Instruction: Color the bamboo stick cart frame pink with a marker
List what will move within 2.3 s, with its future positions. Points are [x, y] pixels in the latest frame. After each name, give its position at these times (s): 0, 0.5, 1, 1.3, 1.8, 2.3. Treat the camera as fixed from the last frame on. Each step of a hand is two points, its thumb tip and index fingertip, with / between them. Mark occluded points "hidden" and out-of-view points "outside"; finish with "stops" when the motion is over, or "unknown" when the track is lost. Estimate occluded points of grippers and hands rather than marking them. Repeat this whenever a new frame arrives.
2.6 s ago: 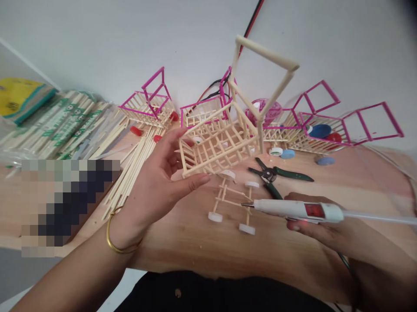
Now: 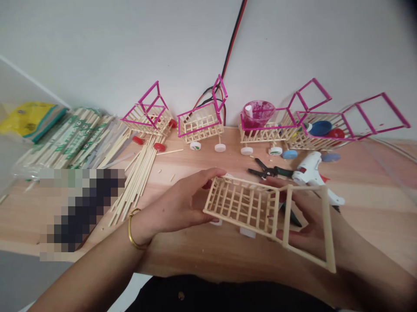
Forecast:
right hand: [268, 228]/[266, 186] [266, 228]/[261, 189] [264, 228]/[257, 190] [265, 230]/[257, 187] [262, 228]/[255, 184] [262, 228]/[254, 182]

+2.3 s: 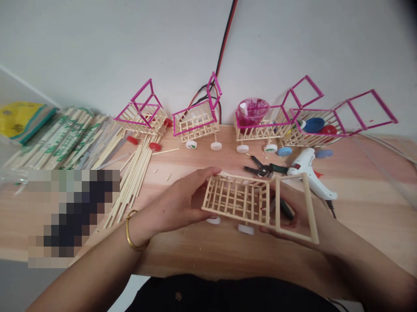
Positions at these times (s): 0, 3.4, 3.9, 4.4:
bamboo stick cart basket with handle: [248, 201] [242, 194] stops
left hand: [218, 217]/[222, 170] [225, 227]/[229, 173] [224, 224]/[227, 166] [228, 231]/[230, 166]

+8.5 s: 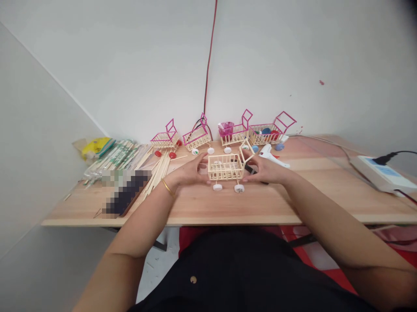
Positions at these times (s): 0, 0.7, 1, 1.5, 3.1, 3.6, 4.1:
white hot glue gun: [269, 155] [269, 155] [269, 155] [275, 151] [308, 156] hidden hidden
left hand: [210, 185]/[211, 154] [206, 182]/[197, 182] [202, 180]/[196, 179] [199, 175]/[196, 177] stops
right hand: [241, 181]/[235, 150] [247, 175]/[242, 148] [250, 170]/[247, 153] [260, 167]/[257, 160] [308, 162]/[306, 153] unknown

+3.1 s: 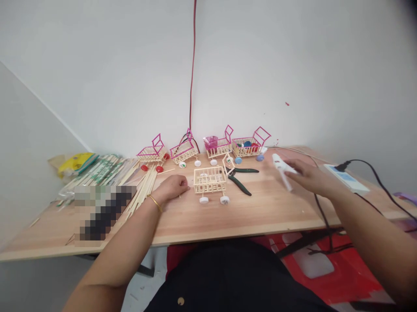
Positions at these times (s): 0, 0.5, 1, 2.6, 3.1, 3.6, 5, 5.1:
white hot glue gun: [281, 167] hidden hidden [248, 171] [260, 166] [257, 171] stops
dark green handled cutters: [237, 177] [237, 177] [237, 177] [246, 177] [258, 177] stops
left hand: [187, 188]/[183, 190] [187, 188]/[183, 189] [188, 188]/[183, 190] [188, 188]/[183, 190] [188, 188]/[183, 189] [188, 180]/[183, 184] [199, 197]/[198, 163] [199, 198]/[198, 164]

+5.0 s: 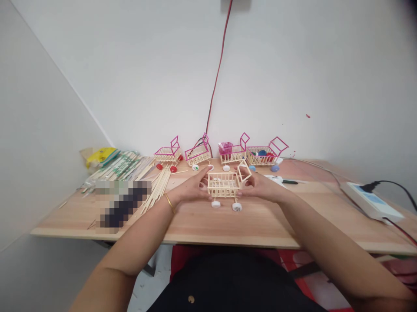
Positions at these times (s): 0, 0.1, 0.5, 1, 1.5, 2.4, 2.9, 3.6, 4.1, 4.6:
bamboo stick cart basket with handle: [225, 183] [226, 183] [227, 184] [227, 183] [226, 183] [226, 183] [226, 183] [226, 182] [217, 178] [212, 177]
bamboo chassis with white wheels: [226, 199] [227, 199] [227, 199] [226, 199] [226, 199] [226, 199] [226, 199] [227, 198] [219, 193] [214, 192]
left hand: [213, 200]/[213, 167] [212, 200]/[213, 167] [212, 201]/[214, 167] [213, 205]/[209, 163] [206, 206]/[207, 166] [185, 190]/[186, 188] [203, 200]/[206, 168] [221, 211]/[207, 164] [212, 200]/[198, 160] [204, 196]/[197, 160]
right hand: [236, 192]/[231, 169] [236, 192]/[231, 169] [237, 193]/[230, 170] [240, 210]/[236, 175] [239, 215]/[234, 182] [240, 214]/[238, 185] [238, 213]/[236, 182] [236, 211]/[235, 181] [226, 205]/[226, 176] [230, 206]/[224, 174]

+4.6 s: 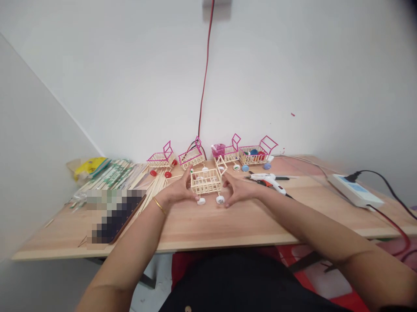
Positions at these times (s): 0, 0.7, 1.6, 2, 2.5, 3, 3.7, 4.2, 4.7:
pink and white marker: [214, 147] [215, 146] [224, 137] [235, 139] [237, 162] [234, 162] [236, 167] [233, 163] [237, 161]
left hand: [200, 200]/[191, 164] [188, 166]/[187, 174] unknown
right hand: [226, 208]/[219, 176] [215, 149]/[214, 143] [223, 139]/[223, 140] [233, 138]/[236, 140] [242, 161]/[247, 163] [239, 159]/[242, 162] [242, 164]/[244, 166] [240, 159]/[242, 162] [241, 158]/[242, 160]

